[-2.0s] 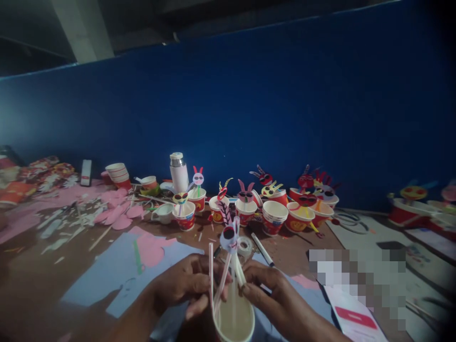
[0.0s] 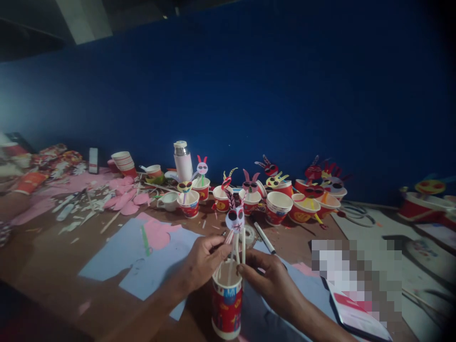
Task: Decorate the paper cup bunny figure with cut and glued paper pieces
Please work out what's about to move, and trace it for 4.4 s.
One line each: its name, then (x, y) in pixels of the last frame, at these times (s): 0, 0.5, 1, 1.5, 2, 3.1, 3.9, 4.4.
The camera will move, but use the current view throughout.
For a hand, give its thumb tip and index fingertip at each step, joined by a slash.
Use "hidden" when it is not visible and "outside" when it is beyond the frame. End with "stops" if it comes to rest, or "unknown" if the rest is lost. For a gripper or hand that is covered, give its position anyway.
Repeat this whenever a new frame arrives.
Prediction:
red paper cup bunny figure with straws: (228, 281) (229, 273) (219, 264) (203, 245) (180, 264) (185, 287) (185, 297) (186, 301)
black-handled scissors: hidden (269, 264) (269, 264) (269, 264) (259, 269) hidden (268, 277) (270, 281)
left hand: (232, 246)/(232, 257) (246, 239)/(251, 240) (235, 229)/(239, 235) (212, 214)/(212, 219) (195, 228)/(195, 239) (201, 246)/(206, 257) (207, 259)/(213, 270) (211, 262)/(216, 276)
right hand: (240, 265)/(236, 271) (241, 262)/(236, 267) (230, 249)/(224, 251) (249, 230)/(243, 231) (261, 250)/(258, 257) unknown

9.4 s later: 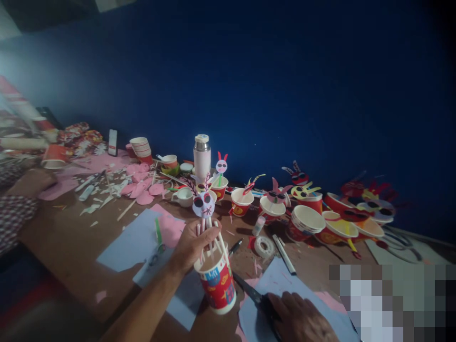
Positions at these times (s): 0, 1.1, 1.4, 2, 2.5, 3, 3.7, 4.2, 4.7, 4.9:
red paper cup bunny figure with straws: (213, 265) (216, 274) (219, 282) (223, 288) (226, 294) (226, 298) (225, 294) (224, 293) (227, 293) (231, 294)
black-handled scissors: hidden (263, 307) (269, 308) (270, 324) stops
left hand: (220, 227)/(218, 229) (226, 239)/(223, 243) (232, 249)/(230, 254) (239, 261)/(236, 266) (243, 266)/(241, 270) (244, 266)/(239, 273) (241, 259)/(238, 265) (234, 244)/(243, 254) (236, 243)/(247, 249) (237, 243)/(250, 242)

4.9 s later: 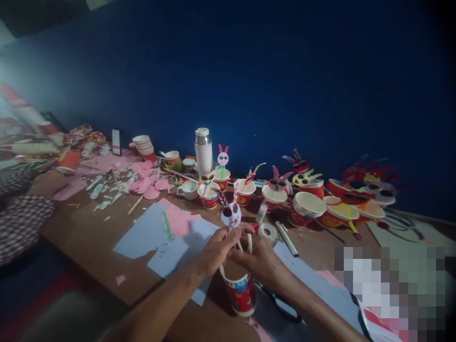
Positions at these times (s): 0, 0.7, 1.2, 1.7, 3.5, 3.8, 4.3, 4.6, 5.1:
red paper cup bunny figure with straws: (237, 273) (240, 271) (241, 272) (243, 265) (240, 262) (242, 262) (244, 264) (244, 264) (240, 262)
left hand: (241, 228)/(254, 227) (246, 229)/(251, 225) (251, 238)/(253, 225) (243, 226)/(249, 223) (236, 224)/(241, 227) (238, 226)/(242, 235) (245, 230)/(245, 240) (249, 231)/(246, 241) (246, 229)/(245, 232)
right hand: (232, 251)/(228, 250) (234, 246)/(232, 249) (235, 247)/(233, 252) (239, 235)/(242, 245) (254, 224)/(237, 232) (252, 222)/(247, 241) (251, 222)/(249, 238) (250, 222)/(248, 231) (253, 223)/(247, 229)

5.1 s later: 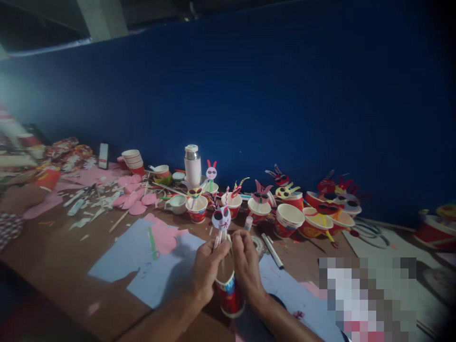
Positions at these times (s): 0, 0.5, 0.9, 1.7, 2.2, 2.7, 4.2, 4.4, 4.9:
red paper cup bunny figure with straws: (227, 276) (209, 252) (213, 266) (223, 269) (226, 272) (227, 276) (227, 273) (226, 272) (224, 266)
left hand: (232, 242)/(232, 245) (204, 223)/(205, 222) (214, 232)/(215, 233) (227, 244)/(233, 248) (229, 250)/(230, 253) (226, 255)/(227, 252) (222, 259)/(226, 254) (220, 258)/(224, 256) (224, 253)/(226, 240)
right hand: (239, 235)/(234, 241) (250, 226)/(246, 240) (240, 238)/(238, 249) (234, 254)/(227, 252) (240, 264)/(233, 260) (238, 260)/(235, 266) (236, 262)/(230, 258) (236, 263)/(229, 258) (238, 257)/(232, 253)

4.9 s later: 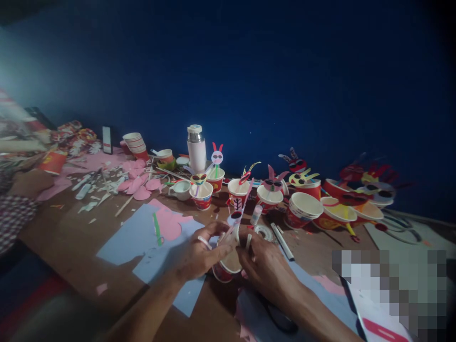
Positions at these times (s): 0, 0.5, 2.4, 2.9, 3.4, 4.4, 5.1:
right hand: (244, 249)/(237, 245) (248, 250)/(241, 243) (240, 242)/(237, 243) (240, 242)/(238, 247) (242, 248)/(240, 251) (252, 228)/(236, 239) (250, 234)/(241, 255)

